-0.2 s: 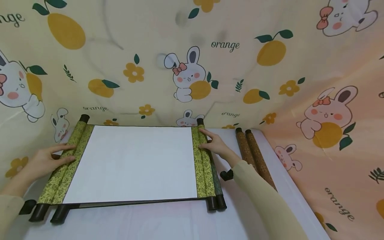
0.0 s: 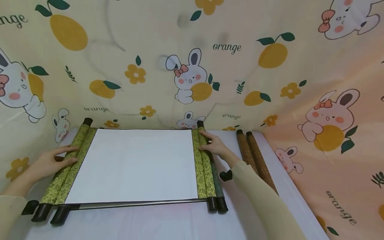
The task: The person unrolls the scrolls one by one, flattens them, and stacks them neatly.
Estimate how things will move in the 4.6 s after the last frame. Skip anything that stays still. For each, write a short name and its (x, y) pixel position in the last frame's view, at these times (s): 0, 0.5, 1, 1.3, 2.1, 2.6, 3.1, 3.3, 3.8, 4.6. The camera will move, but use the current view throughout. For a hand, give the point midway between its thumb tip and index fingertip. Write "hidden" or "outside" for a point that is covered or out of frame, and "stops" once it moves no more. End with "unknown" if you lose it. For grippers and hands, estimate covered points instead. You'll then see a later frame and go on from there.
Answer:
brown patterned scroll: (256, 159) (256, 159) (256, 159) (256, 159) (256, 159) (256, 159) (256, 159) (256, 159) (256, 159) (254, 166)
left hand: (82, 153) (85, 157) (85, 157) (84, 157) (82, 159) (126, 148) (189, 150) (209, 154) (244, 165) (260, 176)
right hand: (202, 139) (201, 141) (199, 144) (199, 145) (210, 145) (242, 150) (268, 154) (270, 155) (267, 159) (262, 162)

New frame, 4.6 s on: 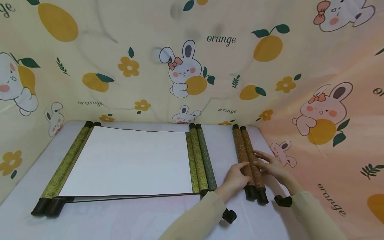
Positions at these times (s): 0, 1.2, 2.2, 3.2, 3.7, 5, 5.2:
brown patterned scroll: (247, 160) (241, 147) (175, 153) (171, 156) (173, 155) stops
left hand: (254, 170) (240, 161) (174, 144) (166, 143) (165, 144) (160, 146) (160, 146)
right hand: (256, 156) (250, 144) (186, 154) (184, 154) (191, 152) (196, 149) (194, 149)

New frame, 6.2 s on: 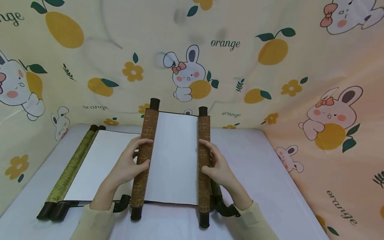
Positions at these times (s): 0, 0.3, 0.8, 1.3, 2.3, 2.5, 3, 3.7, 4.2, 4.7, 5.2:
brown patterned scroll: (175, 159) (173, 161) (172, 162) (171, 161) (168, 162) (166, 163) (165, 165) (165, 167) (163, 169) stops
left hand: (155, 151) (151, 153) (152, 154) (145, 153) (139, 154) (136, 154) (129, 154) (129, 156) (123, 157) (125, 160) (117, 157)
right hand: (205, 153) (204, 153) (201, 154) (207, 152) (206, 151) (207, 152) (209, 151) (211, 152) (218, 152) (213, 155) (219, 153)

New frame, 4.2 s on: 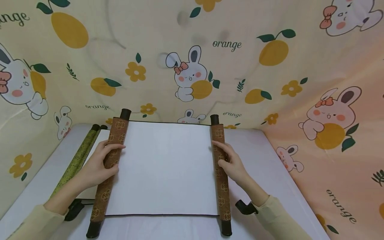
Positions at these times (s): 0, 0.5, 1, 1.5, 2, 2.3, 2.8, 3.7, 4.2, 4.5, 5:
brown patterned scroll: (166, 168) (165, 169) (164, 169) (164, 170) (163, 170) (161, 171) (160, 172) (157, 174) stops
left hand: (126, 156) (128, 159) (119, 156) (114, 156) (112, 157) (108, 157) (111, 159) (100, 157) (93, 157) (98, 161) (90, 158)
right hand: (219, 151) (214, 154) (220, 152) (225, 151) (223, 152) (228, 151) (227, 151) (230, 151) stops

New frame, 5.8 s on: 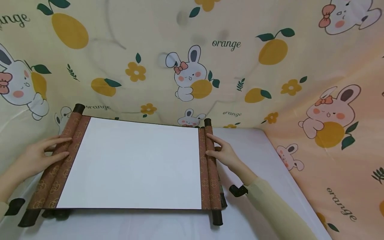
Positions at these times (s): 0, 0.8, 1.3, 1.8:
brown patterned scroll: (137, 163) (130, 159) (131, 163) (131, 165)
right hand: (210, 142) (197, 139) (195, 140) (194, 142)

